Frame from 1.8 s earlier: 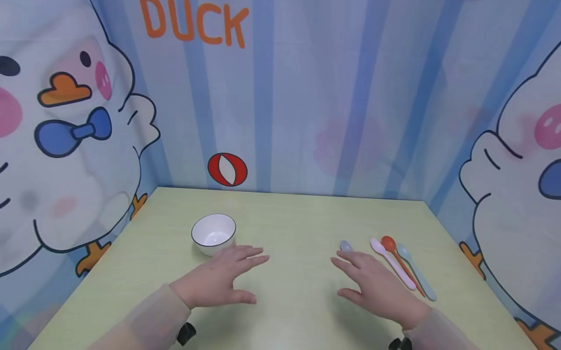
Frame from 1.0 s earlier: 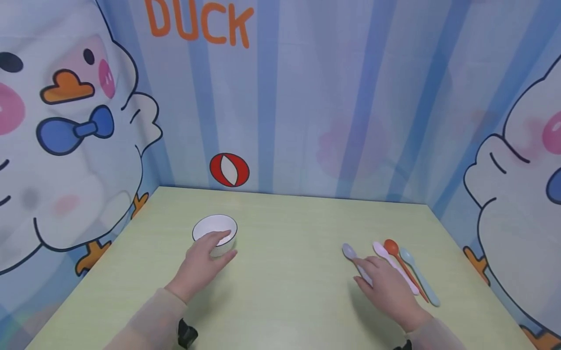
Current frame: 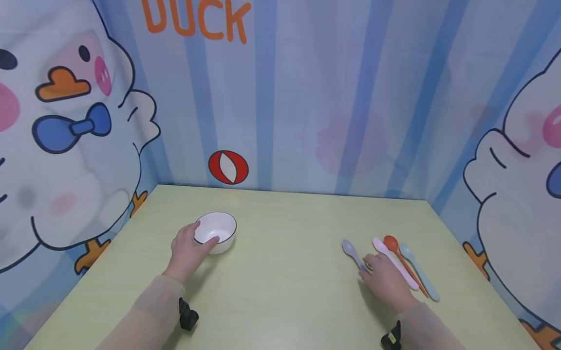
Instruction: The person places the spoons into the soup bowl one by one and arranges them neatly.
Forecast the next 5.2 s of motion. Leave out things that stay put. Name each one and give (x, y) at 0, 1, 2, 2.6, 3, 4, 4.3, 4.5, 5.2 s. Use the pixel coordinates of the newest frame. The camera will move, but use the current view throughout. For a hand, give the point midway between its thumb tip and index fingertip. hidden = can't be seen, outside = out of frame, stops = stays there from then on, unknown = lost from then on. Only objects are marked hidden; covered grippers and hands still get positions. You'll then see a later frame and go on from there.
white bowl with dark rim: (216, 232) (217, 232) (251, 245) (267, 252) (277, 256) (292, 260) (297, 261) (300, 261) (303, 262)
lavender plastic spoon: (358, 260) (360, 261) (354, 263) (355, 258) (352, 250) (357, 235) (356, 237) (358, 235) (362, 234)
left hand: (213, 225) (216, 226) (247, 238) (262, 244) (270, 247) unknown
right hand: (354, 260) (356, 267) (351, 269) (349, 263) (351, 248) (356, 231) (359, 227) (361, 224) (364, 216)

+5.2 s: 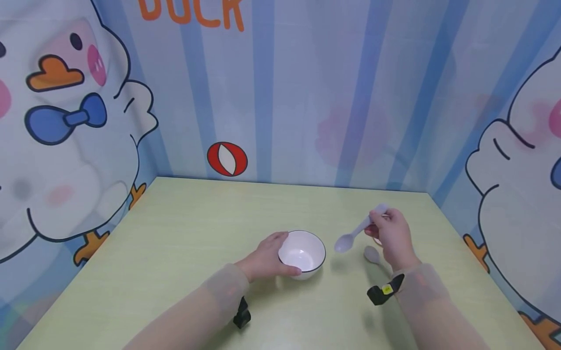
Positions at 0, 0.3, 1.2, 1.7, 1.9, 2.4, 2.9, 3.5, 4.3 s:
lavender plastic spoon: (360, 227) (356, 224) (326, 226) (312, 235) (307, 236) (302, 238) (303, 241) stops
right hand: (364, 209) (361, 205) (335, 200) (317, 206) (311, 207) (300, 209) (299, 214) (299, 211) (337, 213)

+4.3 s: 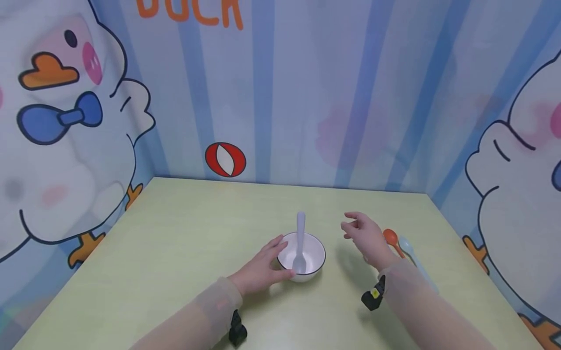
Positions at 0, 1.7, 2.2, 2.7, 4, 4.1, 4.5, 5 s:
thin beige spoon: hidden (388, 278) (387, 277) (387, 277) (389, 271) (390, 271) (392, 270) (392, 265)
right hand: (337, 215) (388, 260) (382, 272) (380, 275) (389, 268) (390, 270) (393, 272) (395, 264)

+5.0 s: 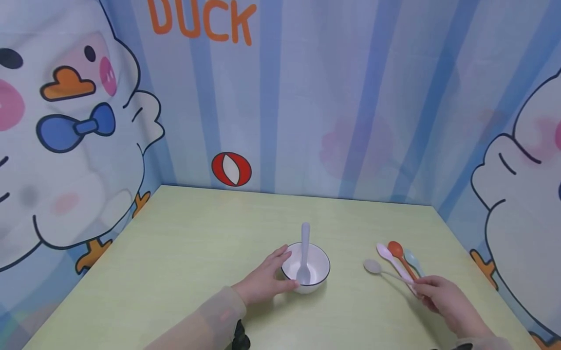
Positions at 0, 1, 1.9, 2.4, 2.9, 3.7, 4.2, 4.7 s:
thin beige spoon: (398, 277) (403, 267) (401, 258) (391, 246) (368, 236) (333, 244) (323, 249) (316, 250)
right hand: (401, 275) (413, 257) (412, 246) (403, 232) (379, 221) (344, 218) (329, 222) (319, 223)

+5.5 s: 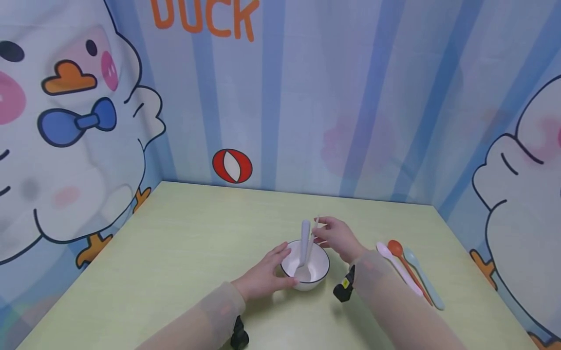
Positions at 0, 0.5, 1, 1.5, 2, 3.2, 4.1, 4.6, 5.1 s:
right hand: (311, 221) (308, 223) (308, 224) (310, 224) (318, 224) (357, 242) (396, 253) (399, 267) (397, 275)

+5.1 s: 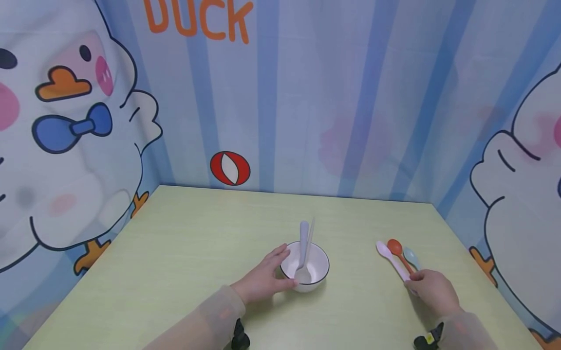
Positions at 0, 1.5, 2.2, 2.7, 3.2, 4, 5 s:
pink plastic spoon: (398, 266) (389, 270) (384, 272) (382, 268) (383, 263) (386, 259) (378, 248)
right hand: (397, 274) (390, 280) (385, 279) (386, 270) (388, 261) (394, 244) (390, 232)

